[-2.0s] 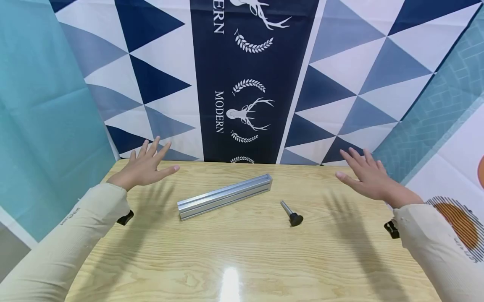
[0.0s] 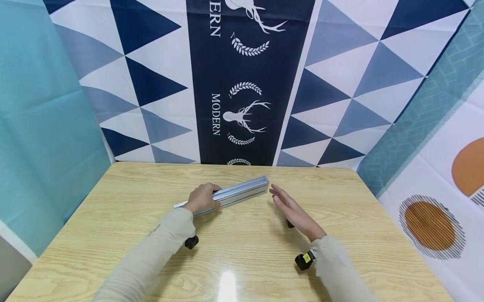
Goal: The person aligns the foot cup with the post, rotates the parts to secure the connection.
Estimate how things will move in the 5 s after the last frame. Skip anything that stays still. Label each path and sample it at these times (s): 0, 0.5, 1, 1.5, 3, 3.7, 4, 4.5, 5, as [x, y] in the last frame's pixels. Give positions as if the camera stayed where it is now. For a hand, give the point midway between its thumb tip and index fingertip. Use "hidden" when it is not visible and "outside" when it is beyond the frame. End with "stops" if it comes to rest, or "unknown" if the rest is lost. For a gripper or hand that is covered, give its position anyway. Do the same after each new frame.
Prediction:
silver aluminum extrusion post: [223, 197] [224, 198] [223, 197] [230, 195] [245, 183] [249, 180] [248, 181] [243, 184] [242, 186]
left hand: [231, 200] [231, 199] [230, 198] [231, 197] [246, 189] [250, 193] [252, 193] [250, 197] [250, 200]
right hand: [281, 191] [272, 196] [269, 196] [262, 195] [275, 169] [270, 165] [266, 164] [259, 170] [260, 172]

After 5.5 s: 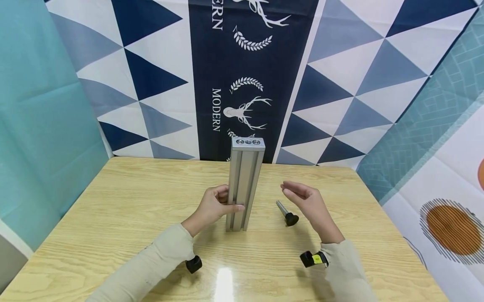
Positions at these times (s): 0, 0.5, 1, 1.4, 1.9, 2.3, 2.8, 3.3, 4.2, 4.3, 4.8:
black foot cup with threaded stem: [288, 215] [288, 215] [286, 213] [286, 213] [288, 210] [293, 194] [302, 161] [297, 139] [280, 132] [278, 132] [269, 125]
right hand: [292, 186] [302, 207] [299, 214] [296, 218] [300, 211] [306, 195] [317, 164] [317, 139] [299, 127] [297, 126] [286, 112]

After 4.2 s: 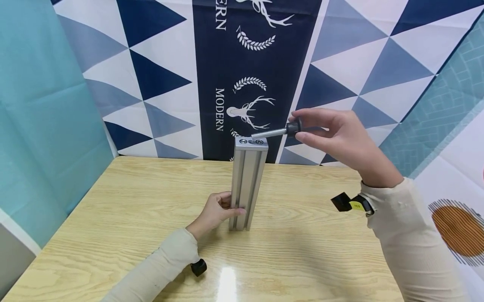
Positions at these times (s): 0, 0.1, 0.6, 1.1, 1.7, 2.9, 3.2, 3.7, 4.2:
black foot cup with threaded stem: [283, 131] [281, 131] [273, 123] [265, 119] [263, 118] [259, 117] stops
right hand: [302, 126] [301, 125] [289, 111] [275, 105] [272, 104] [264, 103] [259, 105] [259, 106] [267, 107]

